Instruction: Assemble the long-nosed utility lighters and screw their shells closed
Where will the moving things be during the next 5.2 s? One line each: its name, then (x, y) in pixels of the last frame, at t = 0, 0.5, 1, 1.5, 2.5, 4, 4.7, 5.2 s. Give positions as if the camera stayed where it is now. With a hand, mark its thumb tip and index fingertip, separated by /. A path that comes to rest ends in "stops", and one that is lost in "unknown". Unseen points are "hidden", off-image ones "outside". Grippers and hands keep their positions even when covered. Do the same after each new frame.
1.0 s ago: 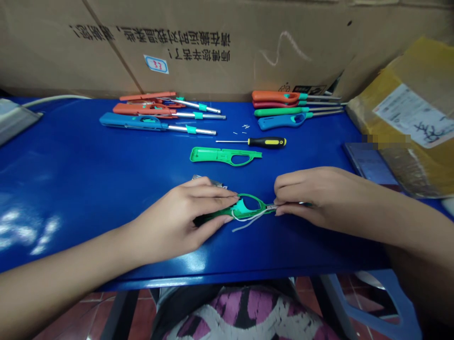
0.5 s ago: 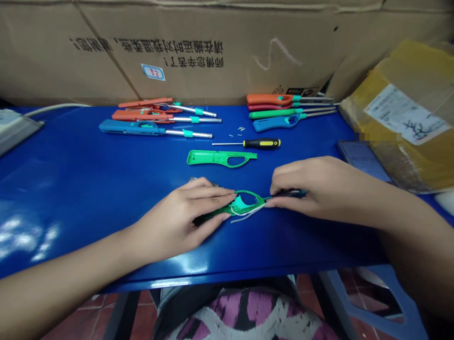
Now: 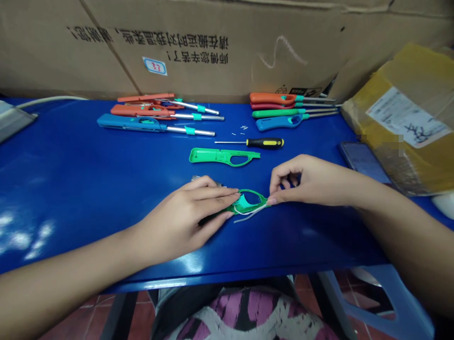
left hand: (230, 216)/(246, 199) (229, 214)/(248, 198) (237, 219)/(245, 206) (235, 214)/(243, 212) (239, 210)/(241, 209) (234, 212)/(246, 198) (233, 214)/(246, 200) (232, 211)/(246, 194)
right hand: (267, 204)/(275, 201) (263, 204)/(266, 195) (260, 214)/(260, 208) (261, 212)/(266, 212) (262, 213)/(261, 215) (266, 204)/(269, 207) (260, 207)/(267, 207) (262, 207)/(268, 208)

